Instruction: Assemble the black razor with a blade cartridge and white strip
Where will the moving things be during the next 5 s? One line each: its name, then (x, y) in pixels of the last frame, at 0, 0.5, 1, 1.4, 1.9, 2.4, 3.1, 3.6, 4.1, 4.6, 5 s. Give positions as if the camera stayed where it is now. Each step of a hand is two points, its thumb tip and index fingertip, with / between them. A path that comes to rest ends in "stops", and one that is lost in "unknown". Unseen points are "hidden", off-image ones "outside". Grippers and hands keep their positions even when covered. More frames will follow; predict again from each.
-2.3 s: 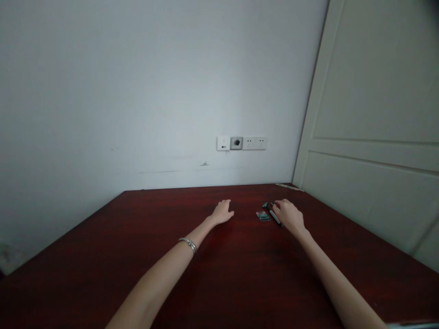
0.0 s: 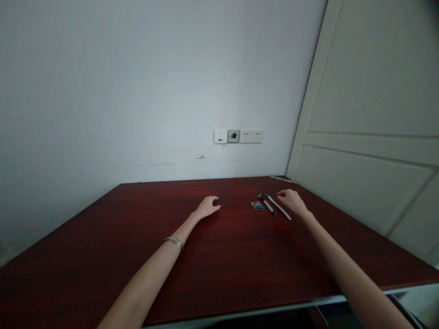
black and silver razor handle: (268, 206) (268, 206) (268, 206) (268, 206) (268, 206) (268, 206) (268, 206) (268, 206) (265, 201) (266, 200) (225, 193)
white toothbrush: (279, 207) (279, 205) (279, 205) (280, 201) (239, 196) (221, 199) (225, 210) (224, 213) stops
blade cartridge in clear case: (257, 206) (257, 206) (258, 203) (250, 201) (216, 205) (212, 207) stops
green and black razor head: (260, 196) (260, 196) (260, 196) (260, 196) (260, 196) (260, 196) (260, 196) (260, 196) (260, 196) (259, 194) (218, 183)
left hand: (220, 206)/(219, 199) (260, 207)/(257, 199) (261, 211)/(258, 199) (252, 206)/(250, 196) (218, 210)/(218, 199) (213, 212)/(213, 200) (211, 214)/(210, 201) (212, 212)/(210, 199) (200, 198)/(200, 195) (197, 198)/(198, 194) (214, 194)/(212, 194)
right hand: (279, 197)/(277, 196) (278, 209)/(282, 211) (279, 209)/(280, 211) (280, 206)/(282, 207) (241, 198)/(242, 200) (223, 201)/(224, 204) (227, 212)/(227, 213) (225, 210)/(227, 210) (265, 202)/(270, 200) (264, 202)/(268, 200) (226, 195)/(226, 194)

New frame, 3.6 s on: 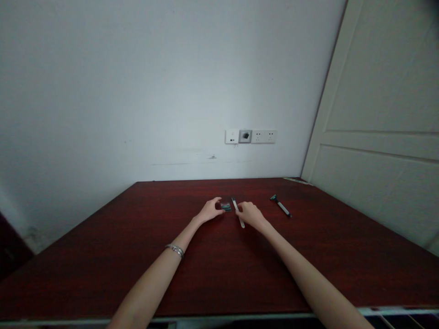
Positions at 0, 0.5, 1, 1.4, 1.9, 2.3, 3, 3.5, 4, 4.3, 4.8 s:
black and silver razor handle: (283, 207) (280, 203) (280, 201) (238, 193) (232, 194) (223, 195) (207, 211) stops
green and black razor head: (273, 196) (274, 197) (273, 195) (231, 182) (224, 186) (218, 180) (210, 199) stops
left hand: (224, 212)/(223, 199) (212, 197)/(213, 194) (210, 197)/(210, 193) (227, 194)/(225, 194) (233, 194)/(232, 196) (222, 190)/(222, 191) (208, 206)/(206, 206) (210, 206)/(209, 207) (211, 206)/(209, 207) (212, 205)/(208, 207) (209, 200)/(206, 203)
right hand: (238, 210)/(240, 210) (279, 204)/(285, 202) (278, 203)/(282, 202) (240, 195)/(240, 193) (235, 201)/(233, 197) (233, 200)/(231, 196) (236, 207)/(235, 204) (227, 211)/(224, 199) (227, 209)/(226, 198) (236, 207)/(239, 207) (233, 208)/(236, 210)

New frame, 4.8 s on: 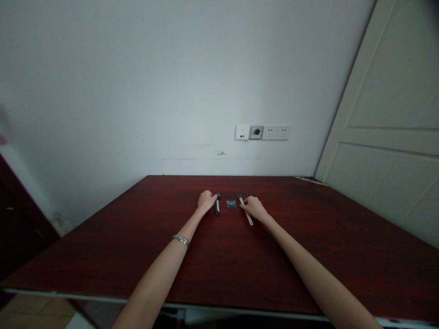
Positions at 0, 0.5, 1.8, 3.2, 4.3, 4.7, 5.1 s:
black and silver razor handle: (217, 206) (217, 205) (217, 206) (238, 198) (235, 206) stops
green and black razor head: (219, 196) (218, 195) (218, 195) (236, 183) (229, 192) stops
left hand: (217, 196)/(214, 198) (211, 195)/(210, 197) (220, 206)/(215, 204) (236, 197)/(235, 204) (223, 183)/(234, 185) stops
right hand: (241, 205)/(244, 207) (241, 205)/(245, 209) (241, 200)/(244, 204) (238, 190)/(236, 193) (232, 191)/(230, 200) stops

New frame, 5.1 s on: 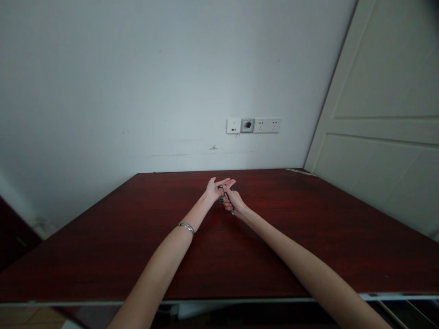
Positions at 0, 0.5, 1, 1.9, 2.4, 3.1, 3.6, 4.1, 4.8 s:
black and silver razor handle: (229, 200) (229, 202) (230, 199) (229, 198) (231, 185) (224, 185) (219, 184) (217, 184) (214, 185)
white toothbrush: (237, 204) (237, 204) (237, 204) (237, 204) (237, 204) (237, 204) (237, 204) (239, 199) (235, 171)
green and black razor head: (222, 186) (219, 188) (211, 190) (207, 198) hidden hidden hidden hidden hidden
left hand: (216, 178)/(229, 179) (218, 179)/(230, 180) (211, 180)/(223, 183) (210, 181)/(211, 186) (218, 191)/(222, 189) (229, 190)/(229, 187) (224, 187)/(223, 186) (222, 188)/(221, 186) (215, 188)/(218, 186)
right hand: (223, 185)/(224, 195) (223, 185)/(224, 195) (224, 183)/(225, 193) (224, 184)/(222, 193) (230, 177)/(228, 178) (228, 182)/(227, 178) (236, 200)/(238, 198) (236, 199)/(236, 196) (240, 177)/(235, 170)

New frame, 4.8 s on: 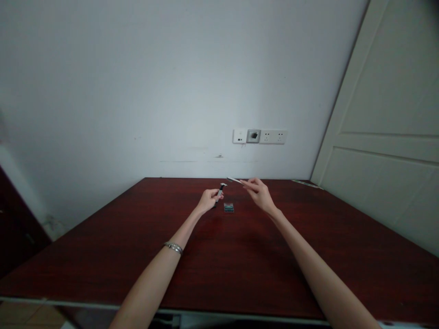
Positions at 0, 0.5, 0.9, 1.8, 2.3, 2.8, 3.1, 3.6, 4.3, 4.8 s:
black and silver razor handle: (219, 194) (220, 196) (221, 195) (223, 196) (223, 195) (223, 196) (222, 196) (222, 196) (225, 200) (225, 203)
white toothbrush: (241, 183) (238, 189) (240, 185) (241, 187) (242, 185) (241, 187) (241, 187) (242, 186) (241, 185) (237, 191)
left hand: (221, 197)/(223, 195) (222, 200)/(224, 198) (223, 200)/(224, 199) (224, 201)/(225, 200) (224, 201)/(225, 200) (224, 201)/(226, 199) (224, 201)/(225, 199) (224, 201)/(225, 199) (228, 203)/(229, 201) (229, 205)/(229, 206)
right hand: (246, 187)/(241, 181) (242, 191)/(236, 186) (243, 189)/(238, 184) (245, 190)/(240, 185) (246, 189)/(240, 184) (245, 190)/(239, 185) (245, 191)/(240, 186) (245, 190)/(240, 185) (244, 188)/(239, 183) (240, 192)/(235, 188)

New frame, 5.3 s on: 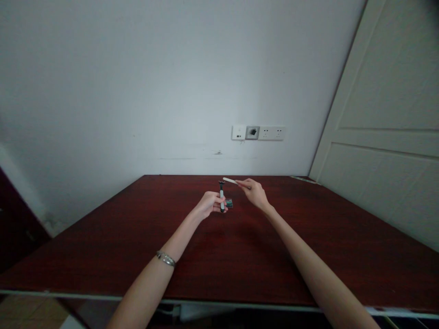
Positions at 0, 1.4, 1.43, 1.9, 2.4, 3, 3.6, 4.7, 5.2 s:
white toothbrush: (238, 184) (234, 185) (233, 185) (238, 183) (239, 180) (233, 188) (238, 180) (230, 202) (234, 199)
left hand: (226, 200)/(225, 200) (226, 201)/(226, 202) (226, 201)/(226, 202) (227, 203)/(227, 203) (219, 199)/(221, 195) (217, 198)/(220, 196) (217, 198)/(218, 197) (222, 199)/(221, 197) (222, 199)/(221, 197)
right hand: (240, 186)/(235, 181) (238, 186)/(233, 182) (238, 186)/(233, 183) (241, 184)/(236, 181) (241, 183)/(236, 180) (237, 189)/(231, 186) (240, 182)/(235, 181) (228, 193)/(228, 200) (231, 193)/(231, 199)

